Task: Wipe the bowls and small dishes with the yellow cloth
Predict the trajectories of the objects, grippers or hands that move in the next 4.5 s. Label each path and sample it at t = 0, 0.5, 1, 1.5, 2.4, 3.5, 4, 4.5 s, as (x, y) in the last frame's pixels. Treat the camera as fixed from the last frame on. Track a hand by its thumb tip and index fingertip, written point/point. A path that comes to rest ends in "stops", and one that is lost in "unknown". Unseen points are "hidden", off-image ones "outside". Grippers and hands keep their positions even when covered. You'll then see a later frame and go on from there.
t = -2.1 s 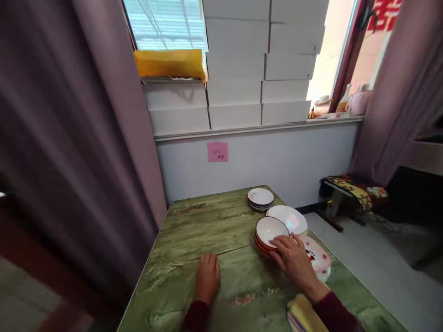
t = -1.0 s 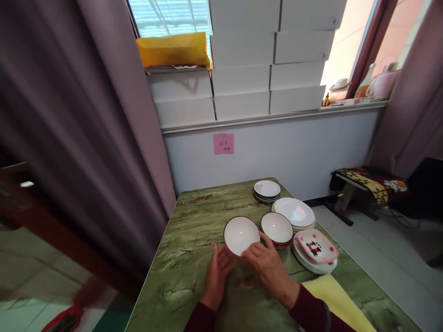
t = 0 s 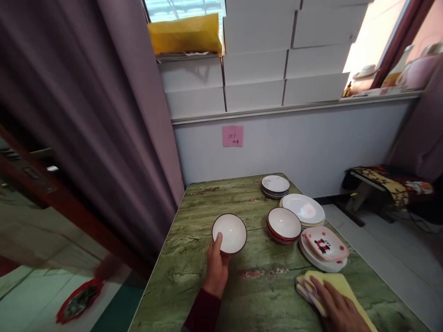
orange bowl with white inside: (229, 235) (230, 239) (241, 236) (234, 230) (230, 232) (233, 246) (238, 238) (237, 242)
yellow cloth with purple trim: (278, 274) (242, 249) (256, 253) (245, 249) (241, 252) (251, 244) (243, 254) (256, 238)
left hand: (221, 234)/(222, 230) (230, 241)/(232, 241) (239, 239)/(232, 230) (231, 235)/(224, 226) (231, 230)/(224, 221) (229, 234)/(234, 230) (236, 234)/(230, 229) (228, 234)/(231, 230)

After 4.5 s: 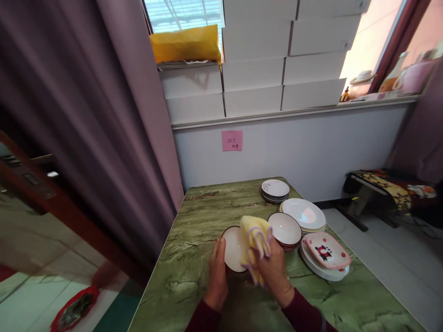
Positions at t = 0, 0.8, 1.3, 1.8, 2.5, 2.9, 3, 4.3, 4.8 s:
orange bowl with white inside: (236, 249) (244, 245) (243, 248) (242, 252) (250, 251) (237, 253) (235, 254) (238, 245) (243, 248)
yellow cloth with purple trim: (255, 244) (260, 280) (238, 260) (260, 235) (277, 232) (245, 251) (251, 240) (258, 228) (264, 225)
left hand: (227, 241)/(231, 236) (237, 241)/(234, 235) (246, 248)/(236, 228) (240, 259)/(222, 231) (243, 259)/(232, 236) (245, 249)/(224, 227) (245, 250)/(223, 226) (237, 241)/(227, 227) (237, 245)/(234, 234)
right hand: (251, 245)/(254, 231) (269, 272)/(262, 278) (246, 270)/(234, 245) (257, 225)/(251, 223) (261, 240)/(263, 233) (253, 245)/(247, 232) (253, 243)/(249, 228) (252, 240)/(252, 229) (254, 239)/(256, 228)

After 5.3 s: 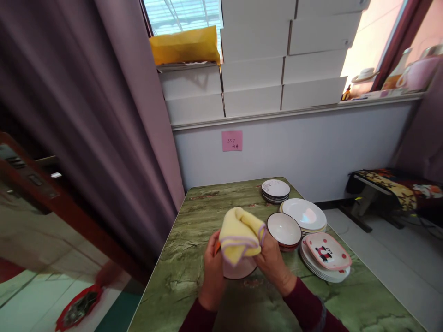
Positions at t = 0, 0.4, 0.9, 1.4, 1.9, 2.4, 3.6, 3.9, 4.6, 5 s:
orange bowl with white inside: (231, 242) (224, 238) (241, 239) (237, 247) (240, 249) (238, 252) (242, 251) (241, 251) (238, 251) (236, 252)
yellow cloth with purple trim: (242, 234) (255, 253) (241, 254) (246, 258) (249, 267) (270, 266) (255, 253) (246, 262) (258, 253) (246, 254)
right hand: (246, 243)/(243, 226) (258, 249)/(255, 237) (243, 268)/(241, 242) (250, 265)/(242, 251) (247, 264)/(240, 248) (265, 255)/(261, 242) (263, 253)/(262, 237) (248, 266)/(242, 251) (252, 258)/(245, 254) (253, 261)/(250, 241)

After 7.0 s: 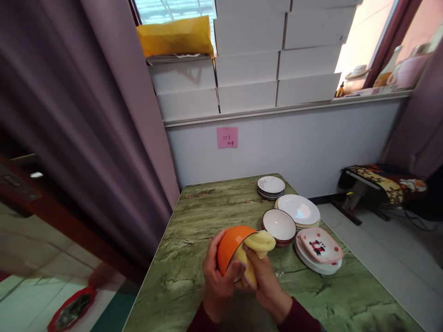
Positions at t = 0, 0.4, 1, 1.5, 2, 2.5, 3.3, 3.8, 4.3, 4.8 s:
yellow cloth with purple trim: (255, 251) (245, 259) (251, 246) (244, 259) (252, 245) (246, 259) (249, 243) (244, 255) (249, 247) (248, 268)
left hand: (237, 256)/(225, 232) (240, 260)/(230, 232) (230, 247)/(224, 234) (243, 262)/(228, 226) (232, 248)/(219, 231) (246, 266)/(238, 231) (231, 250)/(223, 235) (233, 256)/(215, 228) (231, 253)/(222, 238) (234, 264)/(229, 234)

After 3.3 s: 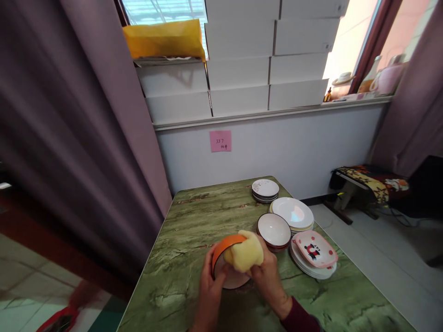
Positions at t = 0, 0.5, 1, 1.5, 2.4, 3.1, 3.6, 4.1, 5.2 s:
orange bowl with white inside: (231, 260) (225, 259) (231, 263) (226, 266) (230, 254) (225, 255) (224, 268) (231, 261) (229, 259)
yellow cloth with purple trim: (244, 253) (239, 267) (245, 256) (244, 281) (249, 262) (246, 253) (240, 278) (259, 260) (256, 260)
left hand: (226, 261)/(218, 244) (228, 268)/(209, 237) (226, 264)/(216, 248) (229, 277)/(224, 243) (229, 265)/(222, 239) (215, 258)/(208, 241) (237, 286)/(220, 239) (225, 268)/(200, 241) (222, 263)/(203, 237)
right hand: (248, 256)/(247, 233) (242, 261)/(240, 237) (245, 256)/(245, 245) (247, 271)/(246, 249) (249, 257)/(249, 234) (239, 256)/(239, 243) (245, 268)/(236, 250) (237, 267)/(241, 244) (240, 259)/(241, 237)

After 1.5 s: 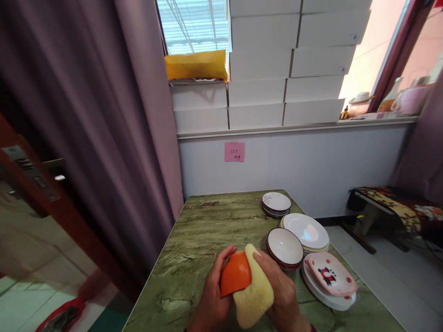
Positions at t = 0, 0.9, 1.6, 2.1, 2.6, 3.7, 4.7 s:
orange bowl with white inside: (237, 274) (241, 262) (236, 262) (236, 275) (242, 269) stops
yellow cloth with purple trim: (255, 291) (259, 273) (256, 265) (251, 287) (270, 274) (267, 273) (266, 277)
left hand: (239, 286)/(235, 251) (240, 273)/(233, 247) (227, 263)/(220, 245) (248, 295)/(232, 245) (238, 273)/(213, 245) (234, 268)/(216, 242) (249, 274)/(225, 239)
right hand: (257, 282)/(258, 258) (260, 268)/(260, 245) (249, 266)/(249, 253) (256, 279)/(248, 257) (247, 278)/(252, 254) (251, 269)/(252, 247) (253, 270)/(260, 244)

